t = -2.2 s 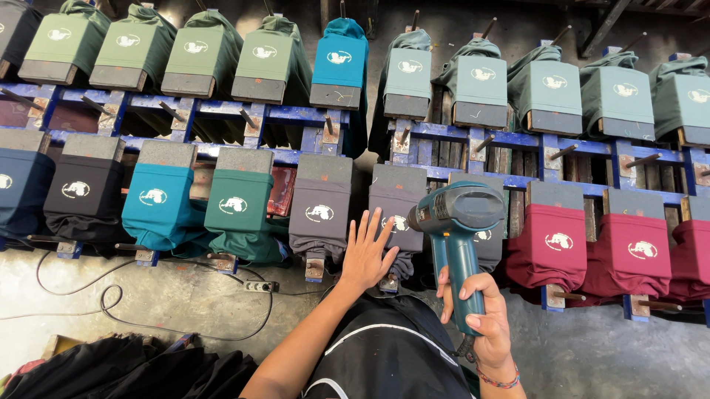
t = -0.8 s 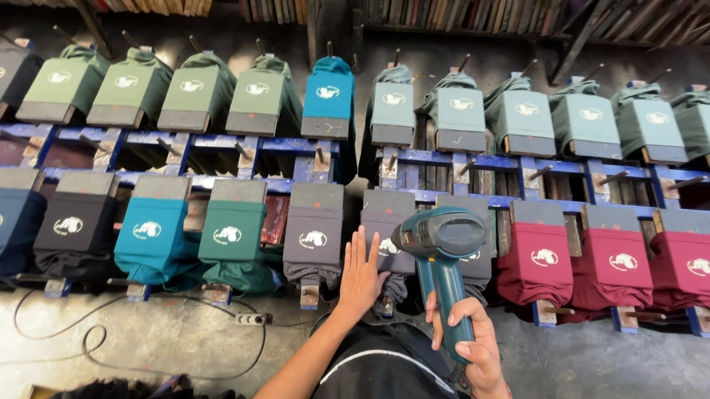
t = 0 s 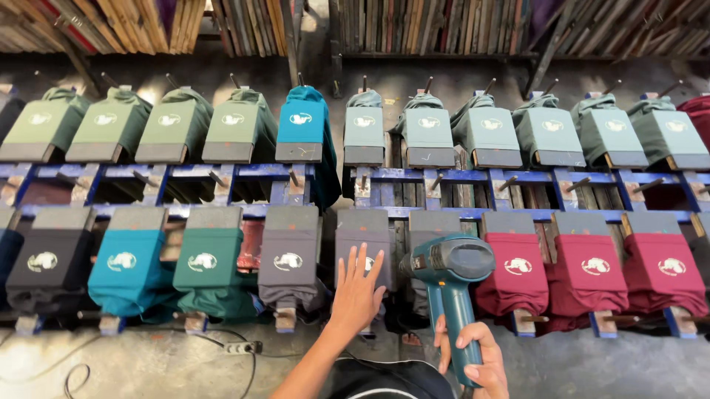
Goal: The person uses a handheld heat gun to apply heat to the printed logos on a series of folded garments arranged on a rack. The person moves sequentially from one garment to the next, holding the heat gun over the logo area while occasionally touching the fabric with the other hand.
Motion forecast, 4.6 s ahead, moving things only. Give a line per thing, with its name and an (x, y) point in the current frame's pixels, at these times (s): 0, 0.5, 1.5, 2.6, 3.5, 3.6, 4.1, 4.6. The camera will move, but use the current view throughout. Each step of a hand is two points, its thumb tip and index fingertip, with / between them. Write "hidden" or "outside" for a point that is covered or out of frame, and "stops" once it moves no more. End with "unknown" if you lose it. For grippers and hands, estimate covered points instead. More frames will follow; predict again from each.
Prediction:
teal heat gun with black cord: (453, 283) (534, 302) (540, 296) (531, 290) (528, 295) (527, 297) (535, 293) (532, 292)
left hand: (382, 286)/(381, 253) (446, 302)/(429, 269) (453, 293)/(426, 260) (456, 297)/(425, 265) (451, 299)/(422, 265) (450, 299)/(423, 265) (449, 300)/(413, 269) (449, 297)/(426, 262)
right hand: (468, 360)/(460, 343) (572, 387)/(556, 369) (563, 383)/(550, 364) (554, 371)/(541, 351) stops

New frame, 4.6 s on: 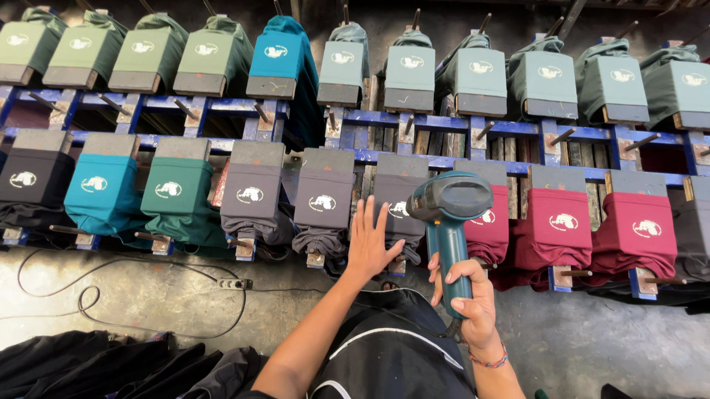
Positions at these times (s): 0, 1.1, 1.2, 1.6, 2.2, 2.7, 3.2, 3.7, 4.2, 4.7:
teal heat gun with black cord: (450, 222) (436, 214) (432, 210) (498, 215) (585, 221) (622, 219) (620, 210) (625, 215) (613, 219) (613, 222)
left hand: (402, 239)/(381, 203) (367, 293)/(362, 301) (363, 292)/(358, 309) (318, 294)/(304, 309) (419, 296)/(410, 301) (478, 292)/(459, 296) (495, 230)/(481, 219) (507, 233)/(491, 202) unknown
right hand: (455, 301)/(449, 284) (435, 293)/(432, 278) (433, 291)/(430, 273) (487, 291)/(501, 245) (621, 302)/(606, 251) (664, 298)/(629, 254) (659, 288)/(625, 245) (656, 287)/(628, 245) (645, 291)/(617, 251) (650, 298)/(621, 256)

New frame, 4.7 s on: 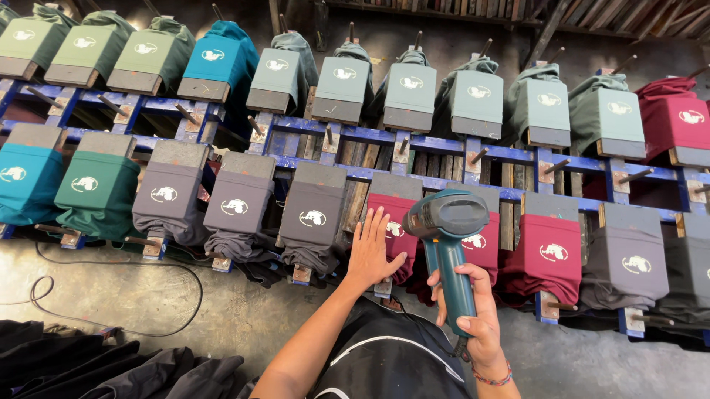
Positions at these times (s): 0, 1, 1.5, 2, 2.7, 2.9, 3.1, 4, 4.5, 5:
teal heat gun with black cord: (447, 238) (442, 248) (439, 243) (446, 246) (460, 248) (466, 247) (468, 249) (428, 238) (433, 241) (430, 250)
left hand: (405, 253)/(388, 216) (385, 256)/(358, 235) (380, 261)/(362, 242) (379, 264)/(368, 249) (396, 250)/(385, 219) (399, 251)/(395, 223) (398, 252)/(393, 223) (392, 253)/(371, 221) (391, 256)/(372, 222) (393, 256)/(379, 222)
right hand: (462, 316)/(454, 273) (469, 329)/(457, 284) (461, 325)/(452, 280) (465, 329)/(456, 284) (473, 331)/(468, 284) (477, 330)/(475, 282) (476, 329)/(473, 283) (436, 319)/(433, 276) (429, 323)/(431, 281) (420, 326)/(427, 284)

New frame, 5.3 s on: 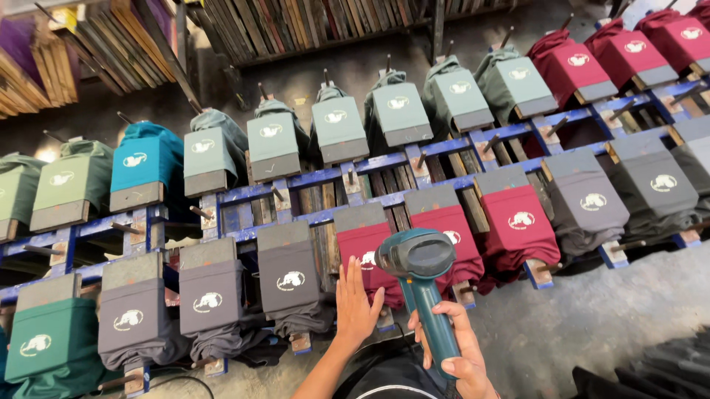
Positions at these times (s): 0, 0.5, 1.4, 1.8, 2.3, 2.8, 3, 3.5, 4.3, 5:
teal heat gun with black cord: (419, 277) (516, 257) (553, 226) (537, 224) (532, 232) (534, 232) (533, 235) (537, 236) stops
left hand: (379, 288)/(356, 260) (418, 269)/(393, 246) (470, 265)/(451, 237) (477, 269)/(466, 252) (495, 276)/(489, 291) (490, 275)/(481, 290) stops
right hand: (444, 356)/(432, 310) (552, 330)/(522, 287) (605, 294)/(572, 256) (587, 286)/(552, 252) (586, 298)/(549, 262) (581, 297)/(549, 260) (585, 302)/(549, 264) stops

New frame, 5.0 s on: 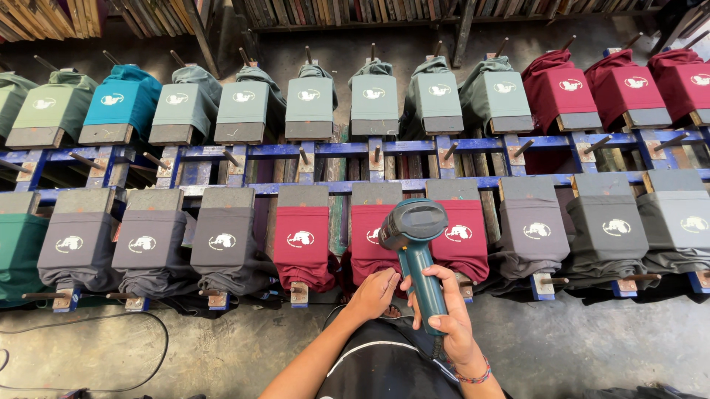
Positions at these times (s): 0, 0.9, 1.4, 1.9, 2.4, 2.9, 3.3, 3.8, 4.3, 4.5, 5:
left hand: (399, 276)/(390, 288) (398, 277)/(390, 288) (398, 277)/(390, 288) (398, 276)/(390, 288) (399, 277)/(390, 288) (398, 277)/(391, 288) (398, 277)/(390, 288) (397, 278)/(390, 285) (385, 260)/(377, 229) (385, 260)/(378, 230) (378, 268)/(370, 239)
right hand: (433, 317)/(423, 277) (429, 319)/(420, 277) (432, 318)/(422, 279) (428, 319)/(419, 277) (427, 315)/(418, 275) (427, 318)/(418, 277) (426, 318)/(417, 276) (430, 318)/(421, 278) (432, 313)/(427, 273) (428, 312)/(423, 273) (418, 306)/(413, 269)

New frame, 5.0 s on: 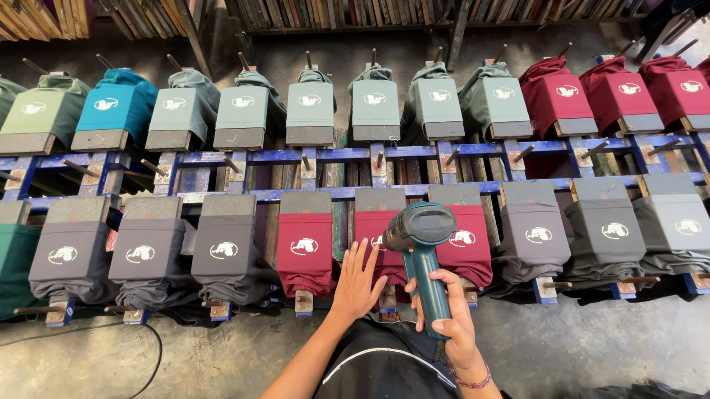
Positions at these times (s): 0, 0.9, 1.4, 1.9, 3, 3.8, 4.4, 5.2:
teal heat gun with black cord: (422, 248) (483, 254) (574, 246) (577, 229) (566, 237) stops
left hand: (385, 276)/(377, 246) (423, 266)/(431, 262) (476, 256)/(464, 225) (479, 257)/(451, 229) (477, 258)/(459, 226) (480, 260)/(470, 229) (479, 262)/(467, 232) (476, 266)/(433, 240)
right hand: (436, 318)/(428, 279) (490, 325)/(490, 286) (600, 320)/(587, 278) (615, 302)/(594, 260) (599, 306)/(575, 269) stops

